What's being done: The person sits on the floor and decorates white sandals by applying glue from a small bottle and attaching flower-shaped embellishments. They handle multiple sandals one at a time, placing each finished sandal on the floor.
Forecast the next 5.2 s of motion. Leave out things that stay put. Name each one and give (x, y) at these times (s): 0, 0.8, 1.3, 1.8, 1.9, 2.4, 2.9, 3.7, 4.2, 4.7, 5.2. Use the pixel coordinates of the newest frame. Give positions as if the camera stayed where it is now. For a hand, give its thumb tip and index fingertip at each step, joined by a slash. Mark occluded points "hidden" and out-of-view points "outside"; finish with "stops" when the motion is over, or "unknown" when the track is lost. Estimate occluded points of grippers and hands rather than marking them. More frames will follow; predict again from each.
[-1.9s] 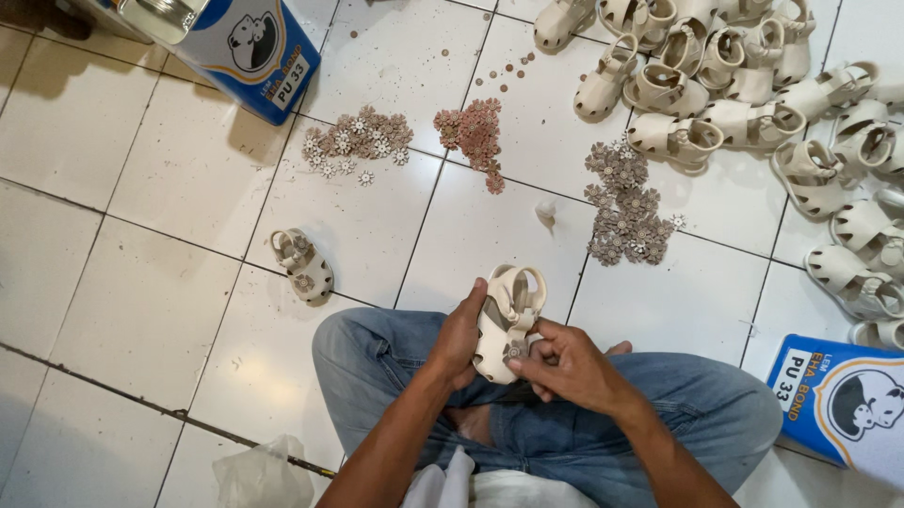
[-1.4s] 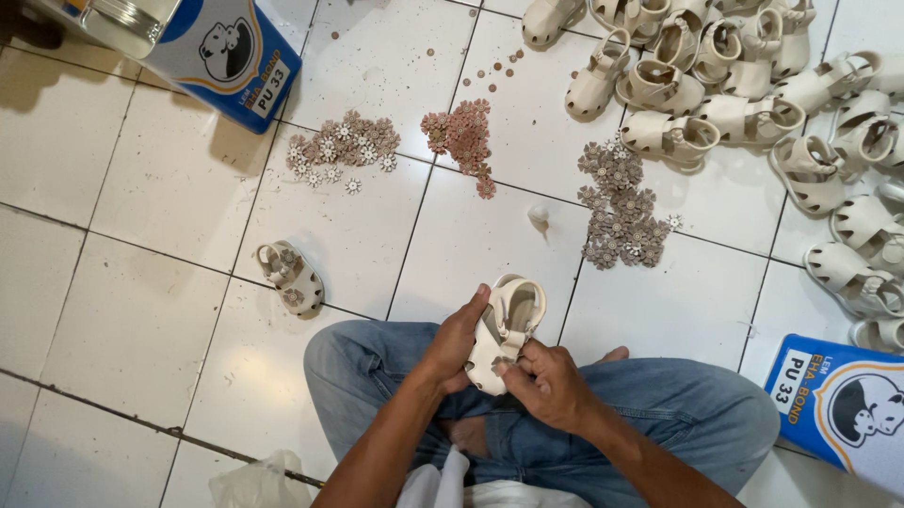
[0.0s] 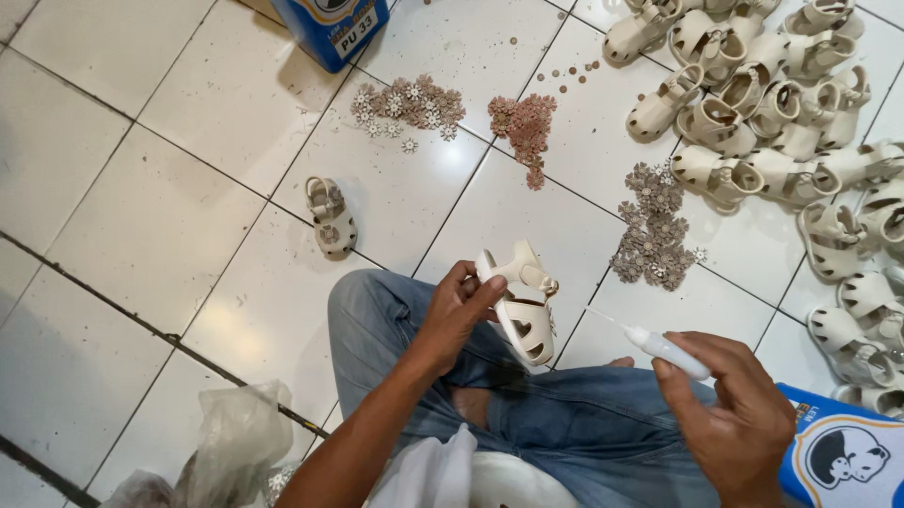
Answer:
white sandal: (520, 305) (528, 312) (530, 314) (530, 317) (530, 317) (518, 314) (485, 311) (484, 310) (502, 306) (529, 327) (540, 339)
small glue bottle: (664, 351) (635, 345) (637, 347) (636, 348) (635, 348) (641, 331) (580, 230) (577, 221) stops
gray-brown flower embellishment: hidden hidden hidden hidden hidden hidden hidden hidden (649, 234) (663, 293) (592, 333)
left hand: (498, 281)/(498, 273) (511, 289)/(504, 283) (512, 291)/(505, 286) (512, 292)/(506, 287) (512, 290)/(506, 287) (498, 289)/(497, 286) (466, 283)/(466, 281) (467, 282)/(467, 283) (486, 278)/(483, 282) (515, 300)/(512, 299) (525, 311)/(521, 307)
right hand: (663, 362)/(681, 333) (633, 360)/(655, 328) (634, 361)/(655, 329) (633, 361)/(650, 333) (633, 361)/(652, 331) (637, 344)/(653, 317) (568, 226)/(581, 220) (631, 223)/(641, 219) (632, 228)/(645, 222) (663, 298)/(668, 276) (600, 346)/(602, 336)

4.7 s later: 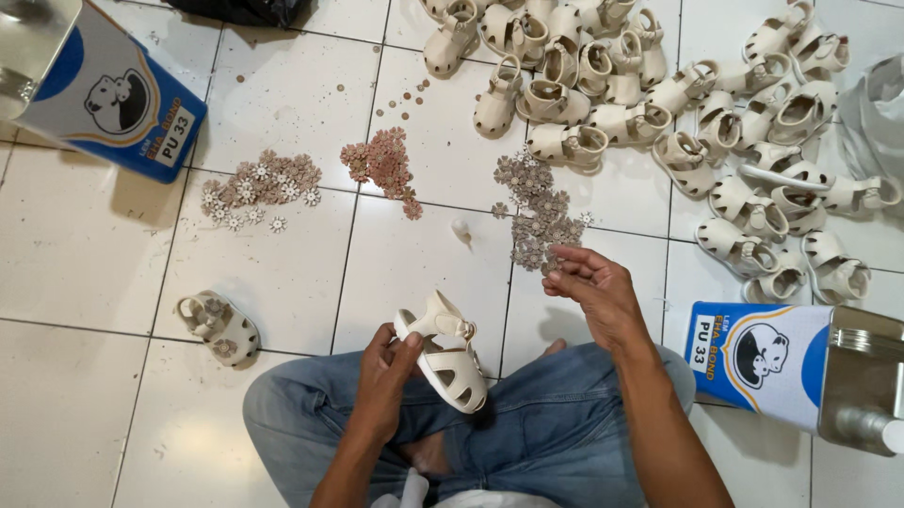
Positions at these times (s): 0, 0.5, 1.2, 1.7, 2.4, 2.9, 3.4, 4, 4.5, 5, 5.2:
white sandal: (444, 354) (455, 364) (458, 366) (458, 375) (461, 377) (464, 378) (467, 383) (467, 388) (467, 386) (464, 380) (468, 376)
gray-brown flower embellishment: (552, 270) (500, 336) (476, 346) (471, 346) (476, 348) (479, 350) (484, 357) (487, 369) (486, 368) (487, 369) (488, 361)
left hand: (417, 336)/(421, 332) (426, 346)/(429, 339) (437, 351)/(433, 341) (442, 359)/(434, 345) (446, 363)/(436, 346) (450, 363)/(439, 347) (458, 371)/(443, 353) (459, 381)/(444, 354) (458, 379)/(445, 352) (455, 374)/(444, 349) (459, 370)/(446, 345)
right hand: (553, 276)/(552, 252) (511, 346)/(512, 335) (488, 354)/(485, 345) (482, 349)/(486, 347) (486, 348)/(490, 348) (488, 349)/(493, 351) (489, 361)/(486, 350) (482, 373)/(481, 373) (483, 367)/(480, 372) (482, 371)/(472, 367) (487, 363)/(479, 360)

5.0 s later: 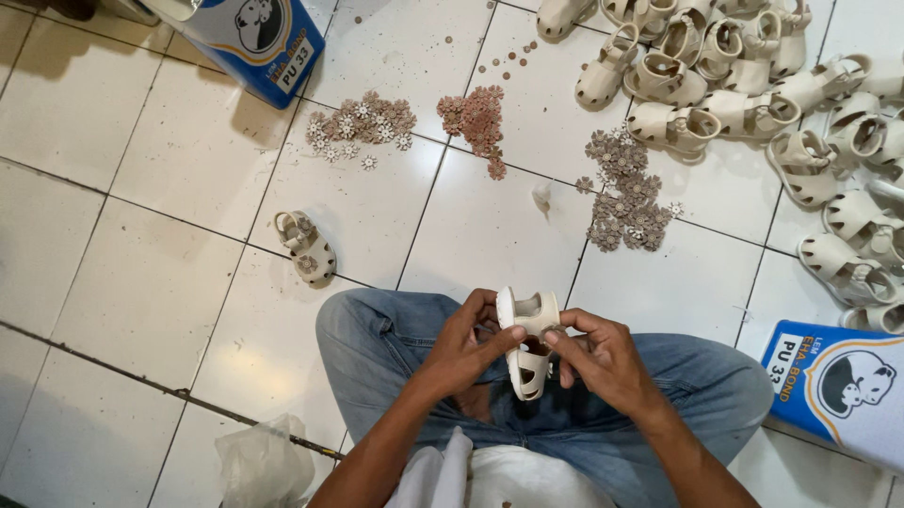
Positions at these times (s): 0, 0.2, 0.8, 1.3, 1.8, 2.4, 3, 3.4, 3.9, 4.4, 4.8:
white sandal: (527, 340) (531, 338) (525, 325) (525, 325) (523, 325) (529, 334) (524, 327) (511, 315) (517, 317) (506, 301) (521, 273)
gray-brown flower embellishment: (551, 334) (553, 328) (545, 314) (545, 310) (542, 311) (550, 335) (540, 320) (514, 295) (531, 301) (492, 287) (461, 276)
left hand: (521, 331)/(512, 308) (526, 328)/(514, 304) (520, 320)/(507, 294) (515, 312)/(507, 295) (514, 310)/(505, 294) (522, 326)/(517, 298) (512, 312)/(514, 291) (482, 292)/(496, 278) (502, 300)/(502, 282) (477, 280)/(496, 265) (494, 262)/(506, 260)
right hand: (547, 335)/(536, 330) (552, 329)/(543, 326) (544, 318)/(536, 309) (557, 317)/(565, 303) (553, 319)/(559, 288) (557, 338)/(547, 336) (541, 326)/(536, 315) (552, 326)/(554, 297) (543, 313)/(549, 303) (524, 328)/(548, 269) (516, 299)/(535, 270)

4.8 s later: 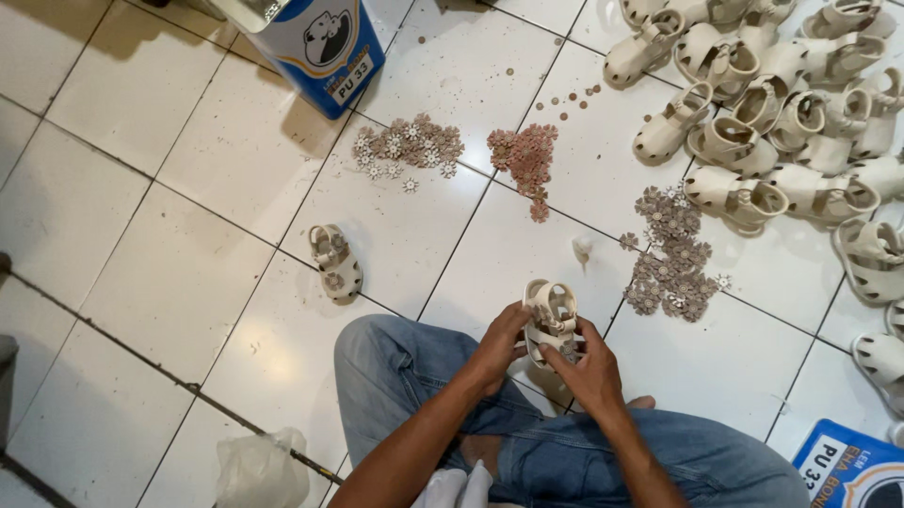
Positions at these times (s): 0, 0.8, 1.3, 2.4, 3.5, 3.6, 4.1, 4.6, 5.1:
white sandal: (549, 322) (456, 307) (454, 320) (504, 338) (508, 343) stops
small glue bottle: (581, 251) (581, 251) (581, 251) (665, 456) (630, 464) (630, 465) stops
gray-brown flower embellishment: (489, 320) (431, 288) (434, 301) (482, 325) (491, 337) stops
brown flower embellishment: hidden (539, 212) (538, 250) stops
left hand: (524, 307)/(535, 304) (424, 285)/(465, 282) (420, 300)/(466, 298) (458, 339)/(487, 306) (463, 350)/(487, 312) (464, 351)/(488, 312) (466, 353)/(489, 312) stops
right hand: (542, 348)/(564, 320) (529, 226)/(528, 223) (564, 287)/(574, 273) (670, 466)/(680, 438) (630, 472)/(650, 450) stops

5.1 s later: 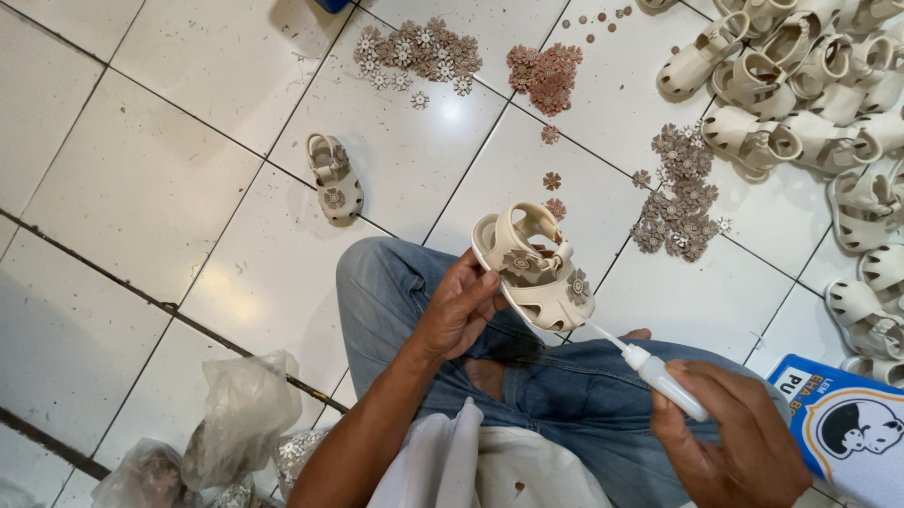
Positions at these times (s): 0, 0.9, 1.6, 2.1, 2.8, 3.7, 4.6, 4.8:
white sandal: (534, 270) (535, 271) (537, 273) (537, 274) (523, 268) (463, 241) (490, 240) (488, 244)
small glue bottle: (664, 381) (662, 382) (659, 385) (664, 387) (669, 389) (605, 182) (599, 188) (599, 188)
gray-brown flower embellishment: (518, 261) (521, 262) (524, 265) (522, 265) (505, 260) (435, 241) (466, 234) (464, 239)
pink flower embellishment: (555, 209) (555, 209) (555, 209) (555, 209) (555, 209) (555, 209) (576, 238) (579, 245)
left hand: (494, 273)/(510, 237) (494, 274)/(512, 240) (498, 277)/(513, 242) (496, 277)/(513, 245) (482, 272)/(497, 242) (449, 260)/(451, 232) (475, 262)/(468, 232) (474, 265)/(467, 234)
right hand: (655, 385)/(680, 366) (654, 397)/(679, 372) (649, 397)/(675, 374) (652, 401)/(674, 381) (662, 390)/(687, 369) (589, 188)/(602, 177) (580, 245)/(581, 238) (580, 247)/(579, 246)

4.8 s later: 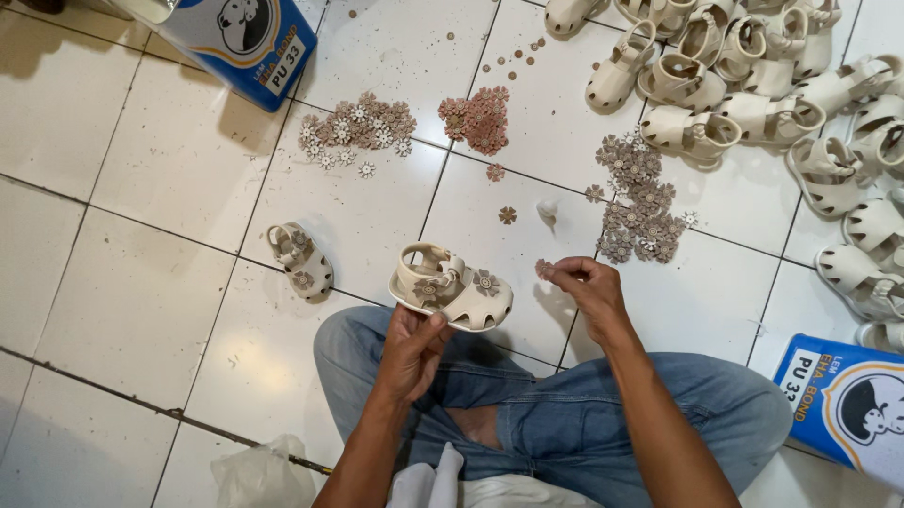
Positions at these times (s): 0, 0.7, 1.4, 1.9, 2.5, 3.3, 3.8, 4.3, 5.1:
white sandal: (452, 291) (464, 286) (476, 298) (476, 301) (481, 304) (536, 307) (539, 316) (542, 304) (509, 286)
gray-brown flower embellishment: (428, 291) (441, 288) (465, 305) (467, 311) (474, 307) (552, 299) (556, 310) (563, 305) (509, 266)
pink flower embellishment: (544, 270) (554, 276) (504, 322) (507, 321) (511, 325) (520, 346) (520, 350) (522, 342) (510, 329)
left hand: (439, 315)/(432, 284) (451, 312)/(442, 274) (470, 331)/(457, 283) (471, 333)/(459, 287) (474, 333)/(467, 289) (507, 285)/(537, 288) (520, 292)/(542, 291) (523, 284)/(539, 263) (470, 281)/(485, 269)
right hand: (548, 270)/(548, 269) (563, 283)/(561, 278) (517, 325)/(520, 321) (518, 323)/(522, 319) (524, 330)/(535, 327) (525, 341)/(531, 339) (519, 344)/(524, 356) (528, 340)/(531, 346) (521, 335)/(526, 316)

